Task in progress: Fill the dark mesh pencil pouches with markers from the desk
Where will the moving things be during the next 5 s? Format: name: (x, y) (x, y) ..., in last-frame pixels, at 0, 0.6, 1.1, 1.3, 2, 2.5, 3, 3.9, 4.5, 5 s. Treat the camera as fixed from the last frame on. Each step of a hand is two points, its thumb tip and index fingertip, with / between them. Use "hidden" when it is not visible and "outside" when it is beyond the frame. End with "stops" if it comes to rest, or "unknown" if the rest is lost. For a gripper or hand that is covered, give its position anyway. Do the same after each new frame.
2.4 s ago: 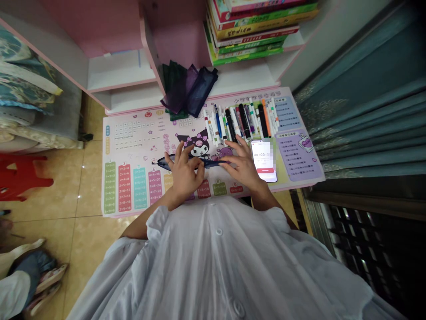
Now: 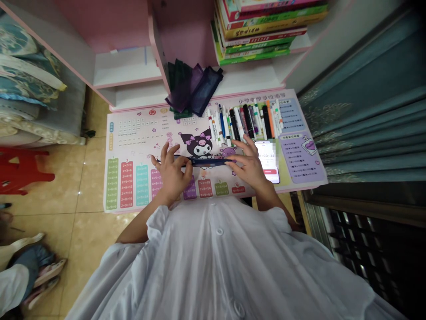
navy mesh pouch with markers inside: (198, 163) (198, 162) (198, 163) (197, 163) (198, 162) (198, 162) (198, 162) (198, 163) (200, 161) (164, 132)
left hand: (188, 162)/(188, 165) (185, 162)/(184, 166) (181, 163)/(180, 166) (179, 163)/(178, 166) (173, 162)/(172, 166) (170, 162)/(169, 166) (168, 163)/(167, 166) (161, 163)/(160, 167) (190, 164)/(188, 160) (150, 143)/(150, 148)
right hand: (226, 161)/(226, 161) (227, 162)/(227, 161) (228, 161)/(228, 161) (228, 161)/(228, 161) (229, 160)/(229, 160) (230, 160)/(230, 160) (230, 161)/(230, 160) (231, 161)/(231, 161) (230, 160)/(228, 159) (225, 157)/(224, 148)

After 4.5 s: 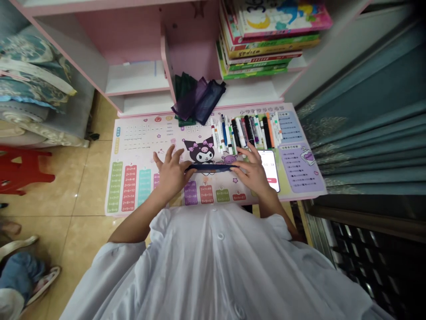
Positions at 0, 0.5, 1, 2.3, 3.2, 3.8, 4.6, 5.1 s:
navy mesh pouch with markers inside: (203, 167) (171, 138) hidden (151, 132) stops
navy mesh zip pouch: (209, 102) (209, 102) (209, 102) (205, 97) (198, 158) (199, 161) stops
left hand: (193, 169)/(191, 166) (156, 148)/(156, 152) unknown
right hand: (232, 167)/(230, 166) (227, 164)/(227, 155) (225, 169)/(223, 163) (231, 167)/(228, 161) (233, 162)/(235, 147) (232, 164)/(228, 162) (230, 166)/(227, 166) (229, 166)/(226, 166)

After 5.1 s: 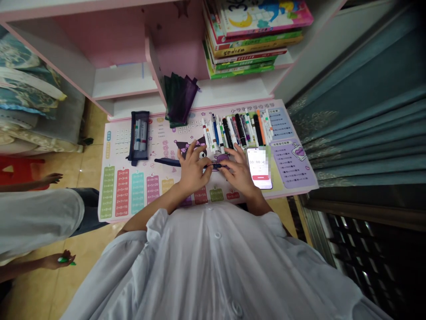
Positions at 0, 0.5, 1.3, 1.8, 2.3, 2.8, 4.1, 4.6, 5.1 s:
navy mesh zip pouch: (188, 164) (188, 165) (192, 166) (192, 165) (193, 165) (194, 166) (195, 167) stops
left hand: (210, 166)/(209, 168) (207, 166)/(206, 169) (198, 166)/(197, 168) (195, 166)/(195, 168) (191, 166)/(190, 168) (186, 165)/(186, 168) (172, 166)/(171, 170) (172, 167)/(171, 170) (166, 165)/(165, 169)
right hand: (221, 166)/(218, 166) (220, 167)/(217, 166) (223, 165)/(221, 165) (223, 165)/(221, 165) (225, 165)/(222, 165) (224, 165)/(222, 165) (224, 165)/(222, 164) (226, 164)/(223, 164) (230, 163)/(227, 164)

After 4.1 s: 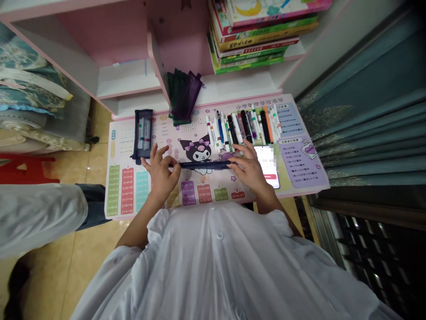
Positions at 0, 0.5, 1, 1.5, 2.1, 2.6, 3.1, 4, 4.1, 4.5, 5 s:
navy mesh zip pouch: (199, 165) (202, 165) (202, 164) (202, 164) (201, 165) (202, 166) (205, 174) (202, 160) stops
left hand: (176, 164)/(175, 168) (175, 165)/(175, 169) (170, 164)/(169, 168) (165, 164)/(164, 168) (164, 164)/(164, 168) (178, 163)/(176, 161) (196, 173)/(195, 177) (189, 164)/(187, 170) (189, 164)/(186, 170) (190, 164)/(188, 171) (189, 162)/(188, 167)
right hand: (229, 163)/(226, 162) (231, 163)/(228, 162) (235, 162)/(232, 162) (235, 162)/(232, 162) (235, 162)/(231, 162) (234, 163)/(230, 163) (232, 157)/(229, 152) (216, 164)/(218, 168) (217, 163)/(218, 167) (214, 164)/(216, 168) (212, 163)/(215, 168)

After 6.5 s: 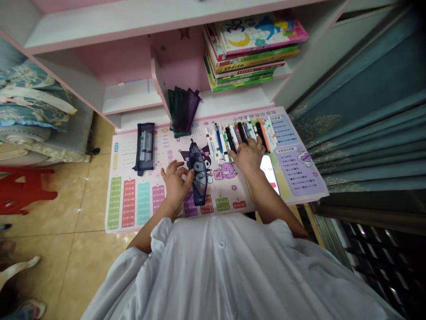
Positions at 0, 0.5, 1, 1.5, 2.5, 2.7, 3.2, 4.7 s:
black marker with green accent: (230, 140) (231, 139) (212, 152) (196, 167) hidden hidden hidden hidden
white marker with black cap: (235, 138) (235, 138) (235, 138) (235, 138) (235, 138) (235, 138) (236, 137) (193, 171)
right hand: (230, 149)/(235, 150) (232, 151)/(233, 152) (216, 165)/(221, 171) (198, 176)/(202, 181) (211, 161)/(211, 163) (226, 151)/(228, 153) (223, 153)/(227, 151) (195, 180)/(198, 178)

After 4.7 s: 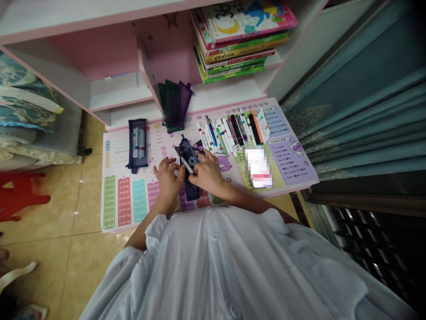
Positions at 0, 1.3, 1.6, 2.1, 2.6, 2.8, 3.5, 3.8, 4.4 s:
thick black marker: (237, 130) (237, 128) (237, 127) (198, 151) (185, 165) (186, 165) hidden hidden hidden
right hand: (191, 175)/(194, 173) (238, 137)/(242, 136) (237, 137)/(241, 138) (207, 163)/(211, 167) (189, 173)/(193, 175) (185, 175)/(190, 175) (231, 144)/(231, 141) stops

